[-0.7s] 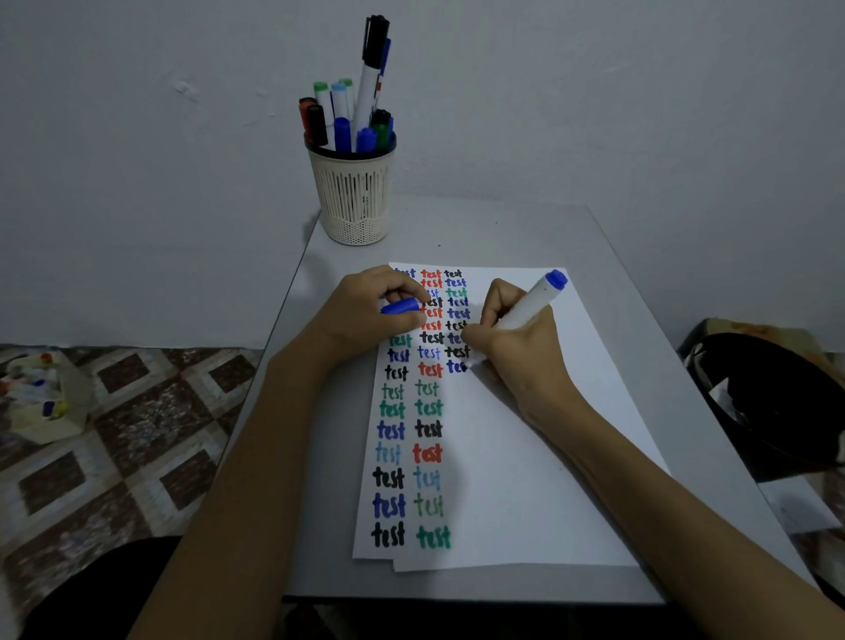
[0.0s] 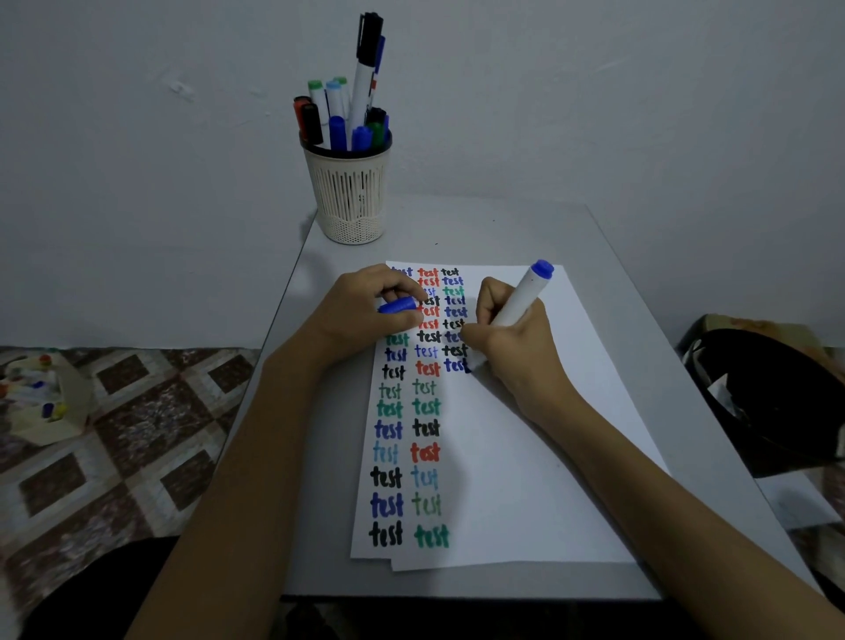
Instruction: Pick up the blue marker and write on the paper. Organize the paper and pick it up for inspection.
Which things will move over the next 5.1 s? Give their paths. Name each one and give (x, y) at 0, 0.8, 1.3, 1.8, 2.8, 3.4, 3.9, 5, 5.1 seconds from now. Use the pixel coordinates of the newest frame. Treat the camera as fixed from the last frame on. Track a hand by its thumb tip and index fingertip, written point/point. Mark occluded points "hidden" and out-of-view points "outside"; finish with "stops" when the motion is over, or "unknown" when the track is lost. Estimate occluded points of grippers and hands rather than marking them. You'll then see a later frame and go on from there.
white marker with blue end: (515, 307) (520, 282) (488, 288) (482, 309) (494, 251) (346, 20) (333, 126) stops
blue marker cap: (397, 305) (424, 287) (425, 286) (435, 295) (479, 219) outside (333, 93) stops
left hand: (419, 316)/(424, 297) (430, 302)/(437, 272) (424, 285)/(435, 263) (445, 290)/(451, 277) (371, 262)/(360, 246) (382, 282)/(362, 250) (384, 286)/(366, 272) (446, 393)/(382, 320) (427, 420)/(373, 340)
right hand: (458, 334)/(486, 328) (509, 281)/(522, 280) (480, 286)/(479, 281) (448, 314)/(451, 303) (481, 251)/(494, 236) (351, 15)/outside (343, 92)/(349, 17) (608, 451)/(648, 334) (626, 563)/(640, 370)

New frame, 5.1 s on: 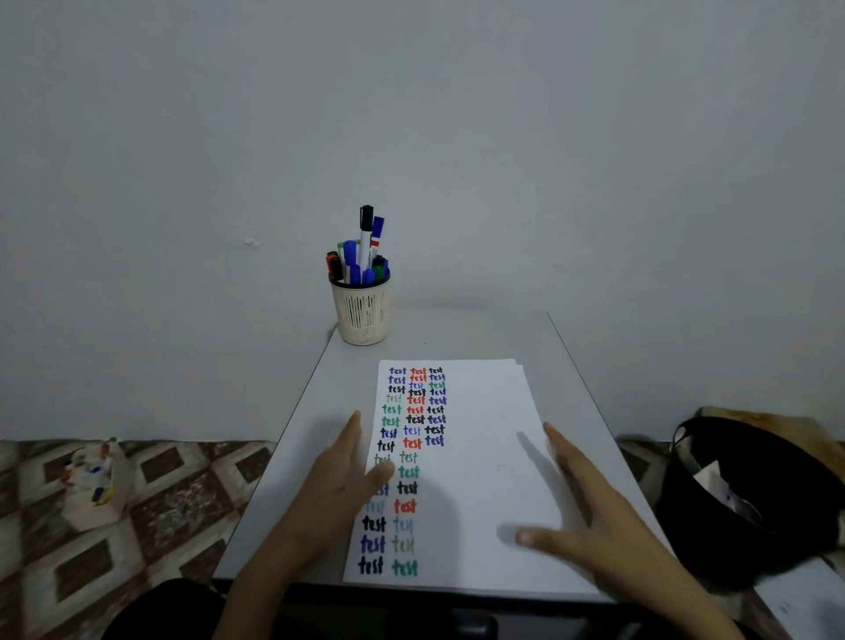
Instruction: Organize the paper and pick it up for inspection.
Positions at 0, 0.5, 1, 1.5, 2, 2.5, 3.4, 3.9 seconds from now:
stack of white paper with colored writing: (459, 461) (459, 461) (454, 446) (459, 444) (459, 416) (448, 308) (457, 395) (458, 406)
left hand: (397, 459)/(365, 405) (404, 473)/(382, 424) (383, 407)/(377, 392) (406, 399)/(412, 408) (396, 405)/(386, 363) (377, 327)/(355, 286) (404, 401)/(400, 379) (379, 386)/(376, 397)
right hand: (515, 544)/(540, 421) (514, 584)/(509, 471) (515, 588)/(500, 476) (510, 587)/(497, 482) (510, 401)/(531, 376) (505, 311)/(513, 292) (526, 398)/(546, 395) (529, 406)/(545, 407)

